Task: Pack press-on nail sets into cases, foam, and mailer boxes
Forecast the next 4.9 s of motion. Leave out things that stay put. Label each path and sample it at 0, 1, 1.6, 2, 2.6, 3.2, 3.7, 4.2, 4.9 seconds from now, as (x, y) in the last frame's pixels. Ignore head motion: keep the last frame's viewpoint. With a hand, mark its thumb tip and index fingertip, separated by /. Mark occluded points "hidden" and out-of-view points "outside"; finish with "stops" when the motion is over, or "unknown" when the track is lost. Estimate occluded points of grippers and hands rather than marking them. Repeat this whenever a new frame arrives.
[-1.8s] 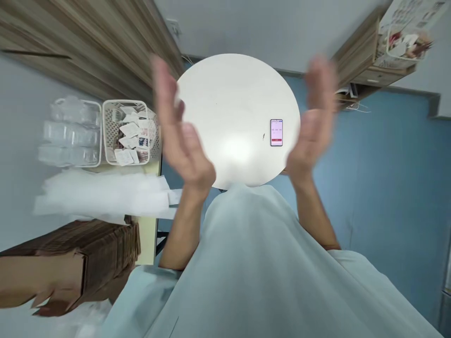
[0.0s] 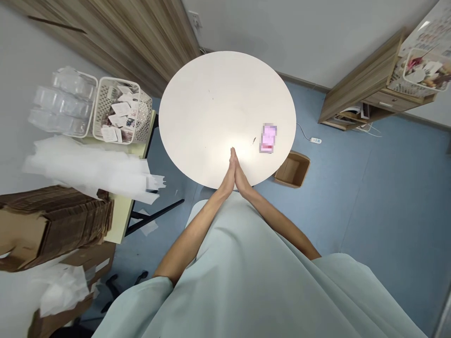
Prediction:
white card of dark red press-on nails: (109, 133) (109, 133) (109, 133) (109, 133) (109, 133) (109, 133) (103, 132) (101, 138) (137, 146)
left hand: (232, 158)/(237, 148) (189, 157)/(201, 147) (189, 153)/(195, 144) (197, 164)/(201, 154) (165, 156)/(175, 147) (113, 142)/(111, 132) (105, 135)/(107, 129) (75, 140)/(98, 141) (105, 147)/(151, 146)
right hand: (236, 155)/(234, 145) (184, 164)/(200, 152) (203, 158)/(208, 149) (217, 161)/(215, 155) (192, 156)/(193, 152) (119, 149)/(135, 146) (108, 153)/(126, 151) (83, 145)/(111, 143) (127, 134)/(145, 141)

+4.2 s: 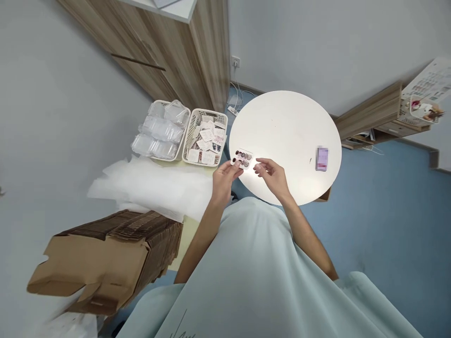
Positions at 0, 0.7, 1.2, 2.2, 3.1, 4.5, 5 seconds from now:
white card of dark red press-on nails: (242, 159) (295, 164) (301, 162) (302, 161) (301, 165) (310, 166) (293, 166)
left hand: (239, 161)/(239, 162) (294, 165)/(295, 165) (296, 165)/(285, 156) (305, 175)/(287, 157) (292, 156)/(287, 160) (298, 170)/(290, 161) (287, 169)/(277, 160)
right hand: (255, 165)/(255, 162) (308, 155)/(300, 161) (313, 155)/(308, 160) (316, 157)/(308, 159) (312, 171)/(305, 171) (309, 180)/(308, 154) (288, 176)/(290, 149)

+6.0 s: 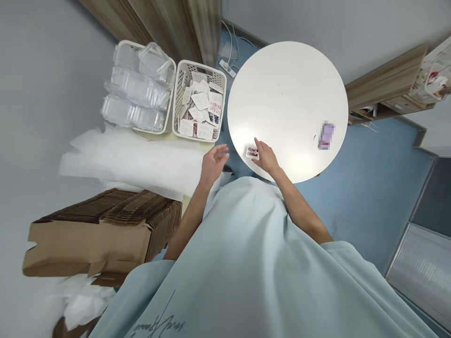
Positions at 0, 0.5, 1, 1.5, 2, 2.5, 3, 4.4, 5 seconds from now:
clear plastic hinged case: hidden hidden (136, 88) (135, 82) (254, 142) (282, 153) (293, 156) (297, 168) (296, 170)
left hand: (228, 153)/(227, 145) (187, 132)/(182, 123) (158, 93)/(129, 75) (164, 90)/(130, 66) (262, 155)/(246, 122) (293, 165)/(278, 131) (298, 165)/(292, 142) (299, 177)/(298, 153) (303, 172)/(297, 159)
right hand: (254, 157)/(253, 136) (242, 149)/(244, 123) (232, 146)/(234, 118) (236, 146)/(239, 119) (256, 156)/(254, 125) (285, 167)/(280, 144) (300, 168)/(290, 148) (303, 180)/(293, 161) (296, 182)/(295, 156)

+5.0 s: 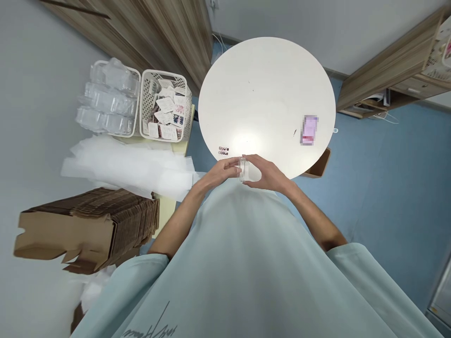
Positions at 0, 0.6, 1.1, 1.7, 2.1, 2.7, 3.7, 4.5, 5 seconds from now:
white card of dark red press-on nails: (223, 150) (223, 150) (223, 150) (223, 150) (223, 149) (225, 150) (250, 167) (247, 174) (239, 168)
clear plastic hinged case: (243, 169) (241, 171) (239, 170) (219, 156) (185, 158) (182, 159) (250, 157) (248, 164) (239, 166)
left hand: (245, 170)/(249, 157) (245, 183)/(245, 160) (236, 178)/(236, 150) (218, 162)/(217, 142) (186, 161)/(182, 150) (183, 161)/(183, 150) (243, 153)/(246, 147) (241, 159)/(244, 153) (231, 149)/(239, 149)
right hand: (245, 182)/(239, 153) (243, 186)/(236, 160) (246, 178)/(243, 161) (223, 148)/(226, 149) (226, 152)/(230, 145) (231, 150)/(232, 147) (256, 166)/(256, 161) (258, 137)/(257, 146) (250, 168)/(248, 162)

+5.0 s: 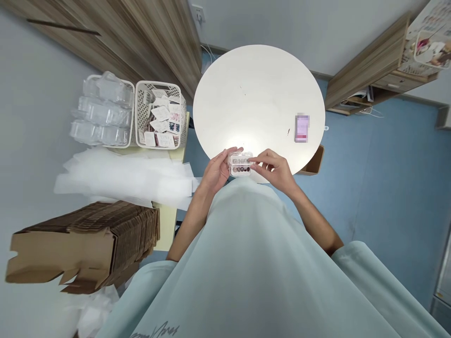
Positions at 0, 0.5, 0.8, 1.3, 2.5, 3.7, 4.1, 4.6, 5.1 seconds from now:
white card of dark red press-on nails: (240, 166) (241, 162) (241, 158) (234, 155) (218, 158) stops
clear plastic hinged case: (240, 164) (241, 161) (241, 158) (234, 155) (218, 158) stops
white foam wrap sheet: hidden hidden hidden hidden hidden (154, 178) (158, 180) (137, 177) (198, 154)
left hand: (230, 149)/(238, 149) (234, 149)/(239, 145) (230, 153)/(230, 147) (228, 161)/(224, 153) (213, 164)/(215, 162) (144, 187)/(147, 181) (146, 184)/(151, 181) (138, 184)/(149, 180) (196, 156)/(180, 146)
right hand: (251, 165)/(247, 161) (247, 169)/(252, 169) (247, 165)/(250, 170) (238, 160)/(243, 166) (223, 165)/(222, 165) (160, 180)/(160, 181) (160, 183)/(159, 183) (141, 172)/(154, 158) (216, 147)/(222, 150)

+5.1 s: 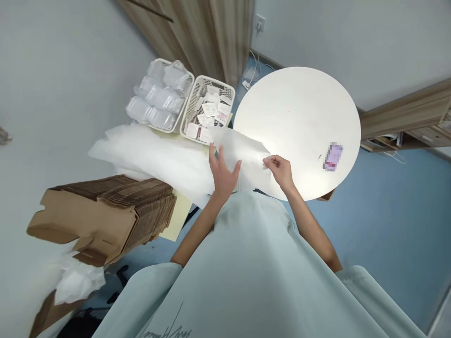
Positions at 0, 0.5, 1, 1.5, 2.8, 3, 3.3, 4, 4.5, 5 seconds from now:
white card of dark red press-on nails: (247, 163) (247, 163) (249, 163) (266, 171) hidden hidden (274, 179) (273, 180) hidden hidden
clear plastic hinged case: (247, 162) (247, 162) (250, 163) (266, 171) hidden hidden (274, 179) (273, 180) hidden hidden
white foam wrap sheet: (241, 160) (279, 161) (283, 165) (281, 166) (274, 163) stops
left hand: (238, 160)/(226, 147) (263, 165)/(260, 161) (243, 169)/(249, 159) (261, 178)/(265, 164) (269, 176)/(267, 176) (266, 177)/(266, 177) (266, 175)/(265, 175) (266, 174)/(265, 174) (275, 189)/(279, 180) (270, 185)/(277, 177)
right hand: (263, 158)/(264, 162) (295, 166)/(295, 172) (296, 170)/(297, 174) (293, 181)/(296, 179) (268, 181)/(267, 184) (270, 181)/(269, 182) (278, 182)/(279, 181) (275, 181)/(276, 182) (276, 180)/(278, 184) (284, 185)/(278, 176)

